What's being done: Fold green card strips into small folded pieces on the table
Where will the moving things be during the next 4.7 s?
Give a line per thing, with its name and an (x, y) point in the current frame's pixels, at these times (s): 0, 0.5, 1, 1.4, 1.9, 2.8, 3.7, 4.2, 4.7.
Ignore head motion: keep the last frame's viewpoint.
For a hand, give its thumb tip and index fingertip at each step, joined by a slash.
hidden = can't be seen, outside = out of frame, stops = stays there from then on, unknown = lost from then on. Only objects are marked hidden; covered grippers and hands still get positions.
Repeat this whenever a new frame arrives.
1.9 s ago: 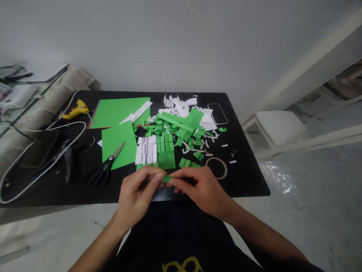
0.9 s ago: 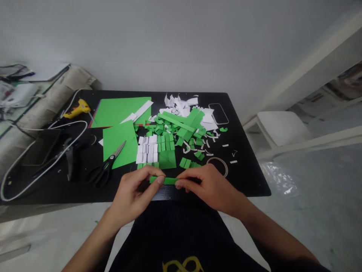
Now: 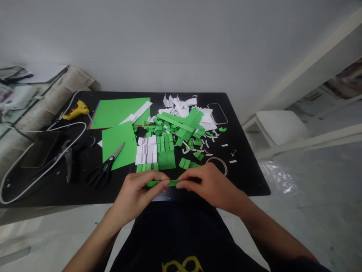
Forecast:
left hand: (168, 182)/(169, 184) (169, 182)/(172, 183) (169, 179)/(172, 179) (169, 178)/(172, 179) (172, 179)/(175, 180) (168, 179)/(171, 180) (163, 177)/(164, 181) (164, 181)/(164, 185) (156, 182)/(157, 187)
right hand: (177, 184)/(174, 186) (179, 182)/(176, 184) (179, 181)/(176, 183) (181, 178)/(178, 179) (178, 180)/(175, 182) (181, 177)/(180, 180) (188, 172)/(189, 175) (180, 178)/(179, 181) (182, 181)/(175, 179)

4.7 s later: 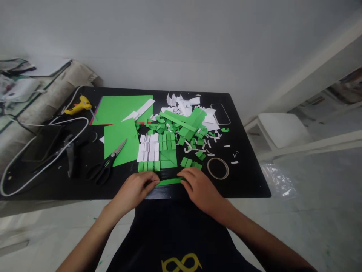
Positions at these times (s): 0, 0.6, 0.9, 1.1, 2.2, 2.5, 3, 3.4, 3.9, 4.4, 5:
green card strip: (168, 181) (167, 179) (168, 179) (167, 179) (161, 181) (161, 183) (167, 177) (169, 183) (169, 187) (172, 173) (174, 172)
left hand: (158, 180)/(158, 185) (164, 194)/(170, 183) (164, 194)/(168, 182) (162, 196)/(163, 180) (148, 183)/(148, 178) (149, 186)/(147, 186) (160, 183)/(160, 179) (172, 175)/(165, 181) (172, 170)/(164, 178) (177, 178)/(174, 190) (169, 180)/(169, 172)
right hand: (183, 180)/(176, 178) (181, 192)/(170, 185) (180, 193)/(171, 186) (179, 192)/(170, 185) (174, 183)/(168, 178) (175, 183)/(172, 184) (169, 182)/(175, 180) (167, 186)/(173, 186) (177, 185)/(169, 188) (175, 179)/(175, 181) (176, 178)/(172, 172)

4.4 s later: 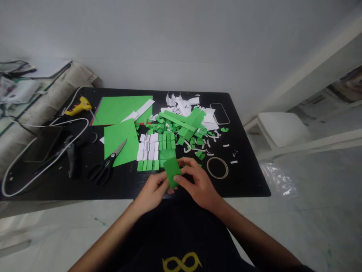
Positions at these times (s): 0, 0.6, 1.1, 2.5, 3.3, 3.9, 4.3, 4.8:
green card strip: (172, 172) (173, 171) (178, 179) (171, 181) (171, 187) (175, 191) (178, 191) (170, 181)
left hand: (176, 177)/(174, 189) (168, 179)/(168, 171) (178, 203)/(194, 197) (173, 175)/(164, 188) (168, 173)/(167, 175) (167, 178)/(174, 174) (167, 176)/(171, 173) (159, 170)/(159, 171)
right hand: (174, 178)/(174, 180) (176, 177)/(172, 171) (184, 159)/(177, 155) (178, 169)/(173, 158) (170, 176)/(173, 172) (169, 179)/(172, 179) (169, 178)/(169, 179) (172, 182)/(176, 178)

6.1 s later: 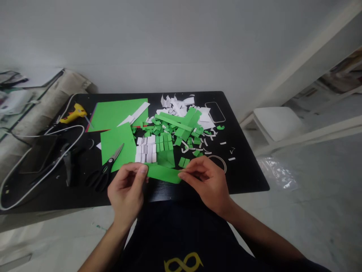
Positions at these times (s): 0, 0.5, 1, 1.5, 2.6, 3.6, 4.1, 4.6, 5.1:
green card strip: (163, 174) (163, 172) (163, 169) (165, 169) (166, 173) (167, 188) (168, 187) (169, 191) (167, 202)
left hand: (145, 166)/(145, 168) (144, 166)/(143, 168) (144, 163)/(144, 166) (149, 162)/(149, 167) (147, 165)/(147, 169) (153, 179)/(152, 186) (157, 178)/(156, 185) (167, 186)/(164, 194) (171, 181)/(169, 188)
right hand: (178, 175)/(186, 169) (173, 175)/(178, 175) (174, 180)/(177, 164) (180, 180)/(171, 173) (181, 174)/(181, 182) (181, 182)/(183, 196) (181, 179)/(182, 193) (177, 187)/(183, 197) (173, 189)/(178, 196)

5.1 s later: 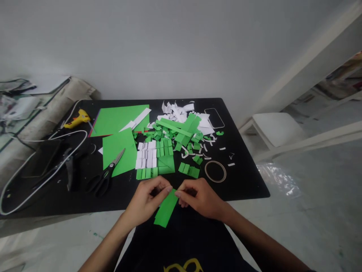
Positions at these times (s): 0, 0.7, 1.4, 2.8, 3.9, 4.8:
green card strip: (166, 208) (181, 197) (178, 204) (170, 186) (172, 194) (172, 195)
square green card sheet: (119, 152) (119, 152) (107, 155) (110, 158) stops
left hand: (171, 187)/(169, 194) (137, 150)/(140, 146) (129, 152)/(126, 145) (167, 181)/(168, 179) (167, 183)/(167, 180) (167, 183)/(164, 176)
right hand: (173, 194)/(178, 202) (178, 174)/(182, 184) (174, 180)/(177, 189) (174, 182)/(169, 171) (173, 184)/(175, 178) (173, 184)/(175, 178)

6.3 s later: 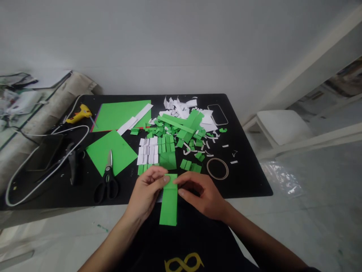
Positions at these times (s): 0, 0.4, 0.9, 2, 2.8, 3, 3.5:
right hand: (180, 191)/(173, 186) (179, 195)/(171, 184) (180, 190)/(170, 188) (178, 192)/(171, 189) (173, 189)/(173, 187) (174, 190)/(175, 184) (175, 191)/(173, 173)

